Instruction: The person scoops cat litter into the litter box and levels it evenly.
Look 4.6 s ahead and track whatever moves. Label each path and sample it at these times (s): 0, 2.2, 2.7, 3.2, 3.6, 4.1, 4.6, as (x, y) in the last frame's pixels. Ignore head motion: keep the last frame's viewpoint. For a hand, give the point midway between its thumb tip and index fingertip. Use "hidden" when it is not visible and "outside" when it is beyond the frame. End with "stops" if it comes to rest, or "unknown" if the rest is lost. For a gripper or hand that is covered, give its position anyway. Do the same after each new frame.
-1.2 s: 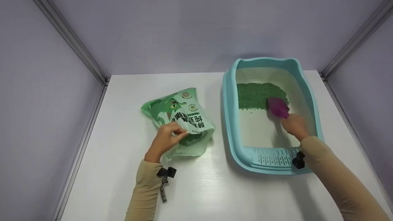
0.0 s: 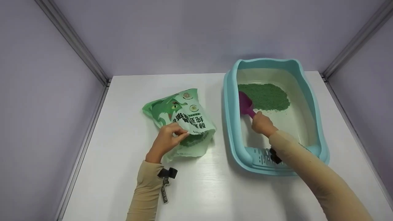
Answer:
magenta plastic scoop: (247, 106) (274, 105) (274, 101) (274, 98) (262, 98) (256, 99) (273, 98)
right hand: (257, 120) (282, 120) unknown

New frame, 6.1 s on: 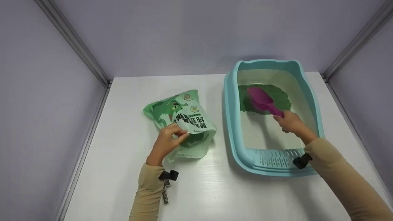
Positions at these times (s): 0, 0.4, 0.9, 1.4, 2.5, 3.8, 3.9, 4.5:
magenta plastic scoop: (264, 103) (266, 106) (266, 107) (260, 114) (230, 148) (214, 174) (214, 175) (212, 178)
right hand: (275, 118) (279, 124) (282, 128) (277, 136) (253, 165) (241, 184) (241, 185) (236, 187)

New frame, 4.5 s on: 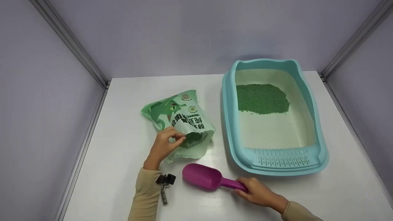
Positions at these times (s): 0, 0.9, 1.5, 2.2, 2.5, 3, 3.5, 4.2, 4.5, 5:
left hand: (186, 137) (186, 137) (186, 137) (184, 138) (183, 139) (175, 142) (169, 147) (167, 150) (158, 153) (153, 145)
right hand: (235, 187) (234, 185) (234, 184) (223, 175) (217, 169) (212, 151) (213, 137) (214, 132) (215, 134) (212, 136)

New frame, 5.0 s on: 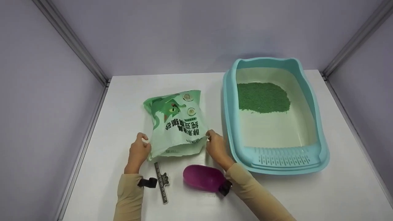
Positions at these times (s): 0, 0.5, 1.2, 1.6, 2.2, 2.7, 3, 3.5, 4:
left hand: (150, 142) (153, 150) (152, 151) (156, 157) (153, 155) (152, 149) stops
right hand: (209, 138) (208, 136) (211, 134) (212, 133) (212, 132) (213, 131) (213, 130) (214, 130) (201, 140)

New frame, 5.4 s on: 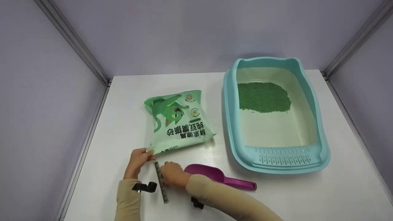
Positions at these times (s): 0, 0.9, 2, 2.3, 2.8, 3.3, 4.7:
long bag sealing clip: (161, 182) (162, 182) (179, 150) (186, 149) (187, 149) (185, 146) (184, 145)
right hand: (167, 176) (165, 175) (185, 147) (190, 147) (190, 150) (188, 145) unknown

